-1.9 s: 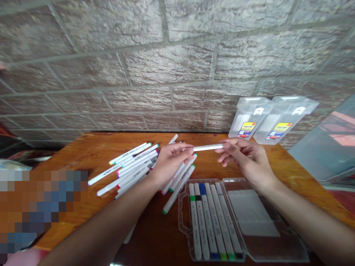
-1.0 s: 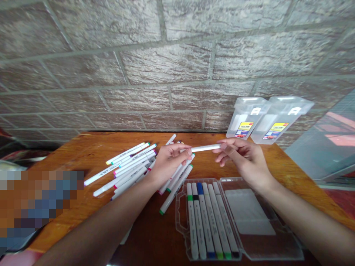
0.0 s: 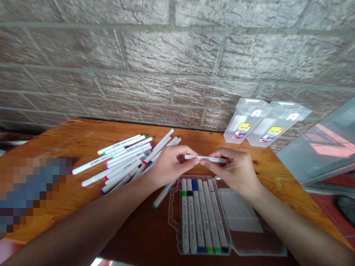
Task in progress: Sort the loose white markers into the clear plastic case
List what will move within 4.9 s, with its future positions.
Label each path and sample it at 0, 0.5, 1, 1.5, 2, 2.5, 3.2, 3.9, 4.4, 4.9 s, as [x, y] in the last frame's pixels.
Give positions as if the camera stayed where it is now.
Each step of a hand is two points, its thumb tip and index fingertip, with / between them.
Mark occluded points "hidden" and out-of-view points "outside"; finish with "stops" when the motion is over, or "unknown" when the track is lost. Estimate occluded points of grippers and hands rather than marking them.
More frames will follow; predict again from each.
white marker with pink ends: [206, 159] [208, 159] [207, 156] [207, 157] [207, 154] [206, 152] [202, 147] [201, 146] [201, 145] [207, 145]
left hand: [199, 160]/[198, 161] [200, 160]/[202, 160] [197, 156]/[199, 157] [198, 157]/[198, 159] [196, 154]/[196, 155] [194, 152]/[196, 153] [188, 143]/[189, 147] [188, 144]/[188, 147] [187, 142]/[190, 145] [190, 145]/[195, 142]
right hand: [203, 161]/[209, 163] [203, 161]/[210, 165] [204, 158]/[207, 161] [204, 160]/[207, 162] [206, 158]/[207, 157] [207, 154]/[209, 152] [212, 149]/[210, 145] [219, 144]/[212, 141] [221, 142]/[215, 142] [222, 141]/[219, 142]

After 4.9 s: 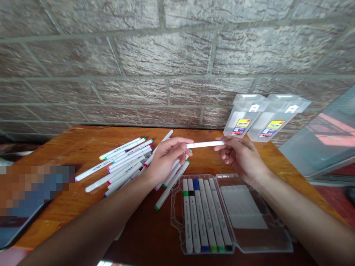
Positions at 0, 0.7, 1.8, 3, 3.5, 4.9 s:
white marker with pink ends: [206, 144] [208, 147] [209, 146] [201, 148] [204, 151] [204, 155]
left hand: [188, 145]/[194, 142] [195, 155]/[200, 142] [194, 149]/[197, 146] [194, 149]/[192, 149] [195, 152]/[194, 152] [194, 151]/[196, 152]
right hand: [221, 138]/[217, 140] [223, 140]/[219, 140] [224, 137]/[221, 140] [215, 143]/[215, 146] [207, 152]/[211, 150] [203, 157]/[205, 155]

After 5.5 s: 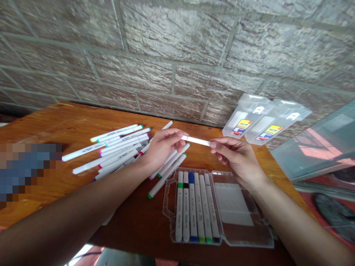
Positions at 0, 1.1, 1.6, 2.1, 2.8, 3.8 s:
white marker with pink ends: [200, 142] [200, 137] [200, 135] [203, 136] [206, 137] [204, 138]
left hand: [185, 134]/[188, 137] [184, 132]/[186, 134] [185, 130]/[189, 132] [187, 133]/[193, 130] [190, 136]/[195, 132] [192, 138]/[192, 136]
right hand: [211, 144]/[210, 142] [222, 138]/[217, 135] [218, 139]/[217, 134] [222, 134]/[219, 135] [222, 135]/[220, 138] [223, 136]/[221, 138]

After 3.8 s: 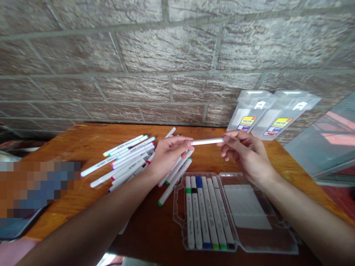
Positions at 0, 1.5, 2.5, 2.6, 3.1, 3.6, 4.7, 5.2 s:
white marker with pink ends: [206, 141] [210, 155] [206, 147] [205, 147] [201, 144] stops
left hand: [194, 143]/[194, 140] [201, 157]/[204, 156] [192, 142]/[196, 144] [192, 141]/[195, 143] [186, 138]/[190, 140] stops
right hand: [224, 137]/[223, 139] [204, 158]/[211, 156] [210, 149]/[210, 149] [210, 148]/[210, 148] [215, 143]/[214, 144] [218, 143]/[213, 140] stops

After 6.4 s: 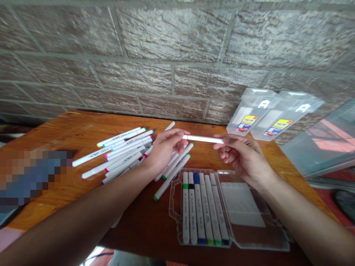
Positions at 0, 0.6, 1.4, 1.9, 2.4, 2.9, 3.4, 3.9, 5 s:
white marker with pink ends: [203, 139] [204, 138] [207, 137] [211, 136] [212, 138] [213, 137] [210, 138] [210, 137] [205, 141]
left hand: [186, 132]/[190, 135] [186, 132]/[190, 133] [192, 135]/[194, 135] [193, 139]/[199, 130] [198, 145]/[202, 132] [196, 140]/[202, 134] [195, 136]/[200, 138] [194, 137]/[198, 137] [199, 142]/[195, 142]
right hand: [222, 139]/[216, 136] [225, 139]/[216, 135] [225, 134]/[221, 135] [228, 132]/[225, 133] [227, 132]/[223, 134] [230, 132]/[226, 135] [229, 132]/[227, 135] [228, 133]/[226, 134] [221, 137]/[221, 140]

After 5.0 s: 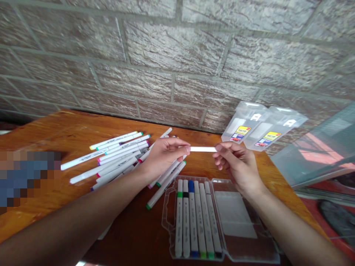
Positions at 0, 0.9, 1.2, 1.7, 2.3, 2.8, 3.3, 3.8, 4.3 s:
white marker with pink ends: [201, 149] [205, 161] [206, 162] [205, 161] [204, 161] [204, 162] [205, 159] [202, 153] [199, 148]
left hand: [196, 150]/[192, 150] [198, 163]/[199, 159] [198, 164]/[201, 160] [198, 162]/[199, 158] [197, 161]/[197, 158] [197, 162]/[197, 159] [195, 154]/[196, 156] [189, 146]/[191, 147] [184, 141]/[185, 144]
right hand: [217, 147]/[216, 149] [200, 164]/[202, 162] [200, 164]/[203, 164] [201, 163]/[202, 163] [201, 163]/[200, 163] [201, 164]/[201, 163] [201, 160]/[201, 160] [209, 153]/[206, 155] [214, 151]/[210, 149]

